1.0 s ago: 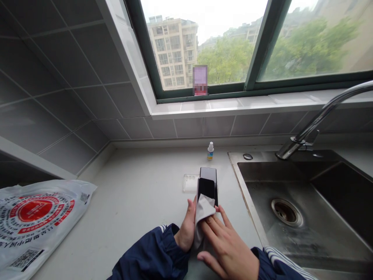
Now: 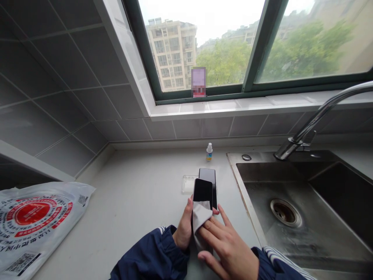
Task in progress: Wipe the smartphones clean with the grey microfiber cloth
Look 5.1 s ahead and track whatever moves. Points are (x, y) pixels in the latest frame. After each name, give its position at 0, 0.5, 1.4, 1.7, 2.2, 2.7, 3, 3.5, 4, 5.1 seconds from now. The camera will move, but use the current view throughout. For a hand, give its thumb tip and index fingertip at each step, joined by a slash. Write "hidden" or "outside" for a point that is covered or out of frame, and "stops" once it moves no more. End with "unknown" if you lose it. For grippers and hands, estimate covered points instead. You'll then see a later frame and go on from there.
lilac smartphone: (202, 205) (210, 210) (201, 206) (204, 212) (205, 207) (206, 208) (205, 209) (205, 211) stops
grey microfiber cloth: (201, 215) (210, 202) (198, 219) (207, 201) (204, 210) (204, 204) (206, 204) (206, 199) (207, 199) (211, 195)
left hand: (189, 197)/(214, 211) (198, 204)/(211, 194) (185, 195)/(208, 197) (192, 199)/(211, 195) (200, 205)/(208, 198) (205, 211)/(208, 194) (205, 212)/(208, 193) (201, 205)/(207, 191) (203, 204)/(209, 191) (195, 202)/(210, 193)
right hand: (202, 255)/(194, 233) (208, 232)/(203, 208) (200, 253)/(195, 240) (209, 221)/(201, 205) (206, 236)/(199, 226) (210, 232)/(200, 216) (212, 224)/(203, 208) (210, 225)/(201, 207) (210, 227)/(202, 204) (210, 225)/(204, 201)

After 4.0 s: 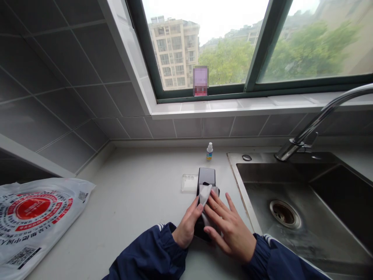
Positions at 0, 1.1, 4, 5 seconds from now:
lilac smartphone: (206, 212) (205, 212) hidden (201, 199)
grey microfiber cloth: (206, 198) (210, 194) (208, 210) (203, 194)
left hand: (202, 203)/(208, 190) (195, 201)/(209, 192) unknown
right hand: (208, 226)/(201, 203) (209, 224)/(204, 200) (218, 248)/(202, 227) (193, 231)/(193, 187)

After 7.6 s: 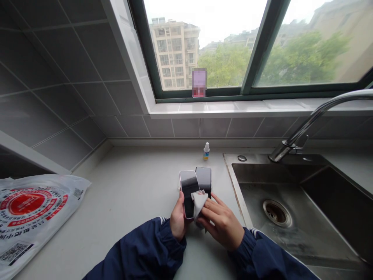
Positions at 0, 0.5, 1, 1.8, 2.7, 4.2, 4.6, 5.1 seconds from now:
lilac smartphone: (191, 194) (193, 194) (202, 198) (207, 211) (201, 208) (188, 191) (197, 203) (194, 199)
grey microfiber cloth: (199, 204) (197, 205) (202, 204) (224, 200) (199, 200) (206, 238) (224, 182) (194, 202)
left hand: (183, 191)/(202, 191) (188, 195)/(200, 188) (193, 199)/(201, 186) (201, 206)/(210, 193) (200, 213)/(208, 195) (175, 185)/(200, 191) (185, 193)/(211, 205) (183, 190)/(200, 190)
right hand: (201, 217)/(196, 213) (199, 221)/(191, 210) (197, 231)/(196, 197) (222, 193)/(217, 189) (210, 228)/(197, 206) (201, 215)/(201, 222) (223, 195)/(222, 180) (205, 220)/(194, 207)

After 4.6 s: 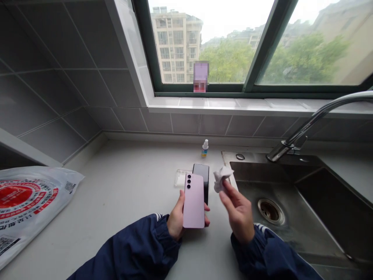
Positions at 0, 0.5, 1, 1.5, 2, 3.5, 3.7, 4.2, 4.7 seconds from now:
grey microfiber cloth: (222, 180) (191, 200) (195, 189) (200, 191) (194, 197) (192, 200) (193, 199) (195, 191) (191, 199)
left hand: (182, 190)/(208, 203) (180, 187)/(198, 187) (183, 189)/(200, 187) (185, 193)/(199, 187) (184, 191)/(200, 188) (187, 192)/(199, 196) (186, 196)/(195, 192) (188, 197)/(196, 193) (179, 190)/(201, 192)
right hand: (221, 193)/(221, 178) (201, 218)/(191, 204) (193, 220)/(190, 196) (196, 214)/(196, 191) (190, 227)/(186, 203) (201, 217)/(194, 209) (193, 225)/(187, 204) (191, 228)/(189, 198) (189, 237)/(182, 212)

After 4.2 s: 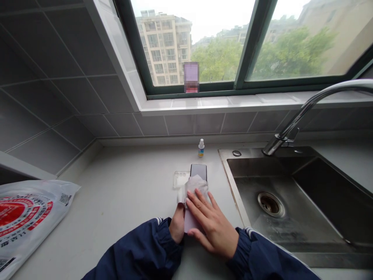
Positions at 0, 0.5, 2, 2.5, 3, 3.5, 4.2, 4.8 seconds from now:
lilac smartphone: (194, 206) (192, 202) (199, 214) (200, 213) (201, 214) (200, 212) (195, 208) (193, 214)
grey microfiber cloth: (193, 192) (190, 200) (203, 186) (199, 188) (200, 188) (198, 189) (195, 193) (194, 196)
left hand: (186, 198)/(194, 193) (177, 192)/(199, 192) (185, 196)/(206, 191) (185, 196)/(205, 192) (187, 194)/(207, 191) (186, 194)/(205, 191) (180, 191)/(198, 185) (180, 197)/(201, 194)
right hand: (191, 229)/(187, 199) (190, 238)/(181, 214) (198, 213)/(195, 190) (198, 211)/(196, 188) (198, 211)/(195, 188) (198, 211)/(195, 188) (196, 217)/(187, 200) (192, 226)/(182, 206)

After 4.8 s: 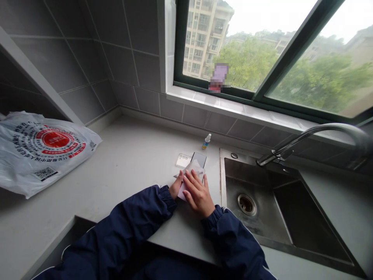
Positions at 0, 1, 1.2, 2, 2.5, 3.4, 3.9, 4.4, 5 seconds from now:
lilac smartphone: (188, 184) (190, 186) (191, 185) (190, 181) (190, 181) (189, 179) (189, 178) (187, 178) (186, 177)
grey microfiber cloth: (194, 172) (193, 167) (194, 166) (193, 167) (194, 169) (191, 171) (192, 169) (185, 180) (185, 181)
left hand: (182, 171)/(199, 173) (183, 174)/(197, 172) (183, 173)/(197, 171) (180, 169)/(193, 170) (182, 169)/(195, 171) (181, 169)/(194, 172) (178, 168)/(192, 170) (178, 166)/(193, 171) (175, 165)/(192, 171)
right hand: (187, 191)/(183, 176) (192, 181)/(191, 166) (192, 182)/(191, 166) (189, 189)/(188, 172) (188, 190)/(188, 173) (186, 191)/(185, 176) (191, 188)/(189, 174) (185, 197)/(180, 188) (184, 197)/(178, 188)

